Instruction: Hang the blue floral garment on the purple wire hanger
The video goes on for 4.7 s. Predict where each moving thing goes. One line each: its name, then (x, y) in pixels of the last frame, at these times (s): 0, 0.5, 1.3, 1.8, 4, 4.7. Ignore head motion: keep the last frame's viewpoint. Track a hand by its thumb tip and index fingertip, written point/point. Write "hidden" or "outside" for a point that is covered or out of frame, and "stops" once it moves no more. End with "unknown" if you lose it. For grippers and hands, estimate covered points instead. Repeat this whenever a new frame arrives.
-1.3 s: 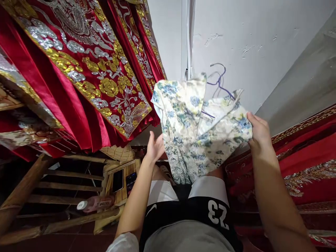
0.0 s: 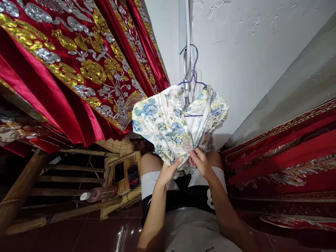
blue floral garment: (180, 126) (182, 124) (189, 127) (186, 124) (201, 157) (185, 138)
left hand: (183, 158)/(181, 150) (181, 154)/(177, 148) (181, 129)/(181, 121) (185, 102)/(182, 106) (203, 147)/(203, 139) (161, 143)/(154, 149)
right hand: (189, 151)/(191, 160) (187, 152)/(186, 160) (190, 92)/(190, 100) (185, 102)/(190, 113) unknown

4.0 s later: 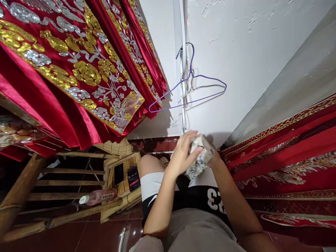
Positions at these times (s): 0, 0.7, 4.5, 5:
blue floral garment: (200, 157) (183, 138) (157, 129) (175, 122)
left hand: (201, 147)/(201, 139) (160, 144)/(153, 150) unknown

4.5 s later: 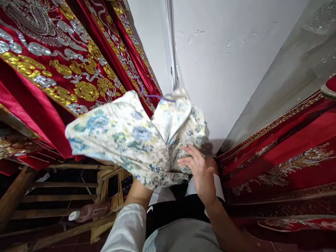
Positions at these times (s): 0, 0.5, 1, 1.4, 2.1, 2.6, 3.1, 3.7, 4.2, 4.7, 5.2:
blue floral garment: (150, 140) (167, 133) (173, 138) (171, 138) (180, 132) (176, 133) (181, 135) (188, 157) (181, 161) (174, 153) (179, 148)
purple wire hanger: hidden hidden (171, 100) (171, 100) (171, 100) (171, 100) (171, 100) (171, 100) (171, 100) (171, 100) (189, 107)
right hand: (208, 169)/(183, 146) (202, 155)/(191, 162) (185, 158)/(190, 165) (187, 159)/(188, 166) (179, 103)/(177, 111) (178, 119)/(177, 125) (182, 149)/(180, 156) (193, 147)/(187, 159) (188, 141)/(182, 130) (192, 133)/(185, 129) (199, 136)/(199, 136)

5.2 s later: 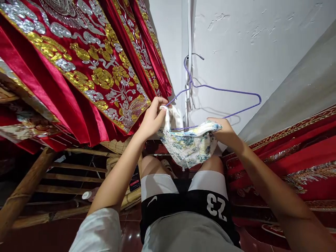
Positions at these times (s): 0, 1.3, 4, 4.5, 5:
blue floral garment: (189, 142) (194, 133) (185, 128) (185, 127) (191, 127)
purple wire hanger: (205, 99) (188, 92) stops
left hand: (165, 110)/(169, 106) (147, 116)/(150, 118) (178, 153)/(178, 147) (172, 154)/(171, 149) (190, 158)/(191, 161)
right hand: (210, 132)/(211, 132) (250, 100)/(237, 106) (186, 152)/(190, 160) (186, 155)/(189, 161) (194, 118)/(196, 124)

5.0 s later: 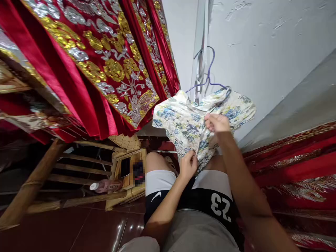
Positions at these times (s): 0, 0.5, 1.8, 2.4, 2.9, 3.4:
blue floral garment: (198, 125) (198, 126) (198, 123) (194, 139) (197, 169) (190, 147)
left hand: (195, 156)/(197, 160) (197, 110)/(201, 99) (159, 98)/(166, 102) (163, 132)/(172, 131) (205, 149)/(207, 140) (167, 152)/(164, 154)
right hand: (204, 115)/(205, 121) (206, 101)/(205, 107) (199, 140)/(200, 148) (197, 153)/(201, 161) (195, 155)/(194, 157) (206, 117)/(201, 113)

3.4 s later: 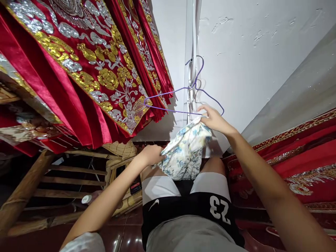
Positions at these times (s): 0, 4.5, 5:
blue floral garment: (186, 150) (190, 138) (182, 134)
right hand: (201, 121)/(195, 117) (201, 156)/(195, 163) (192, 156)/(191, 166)

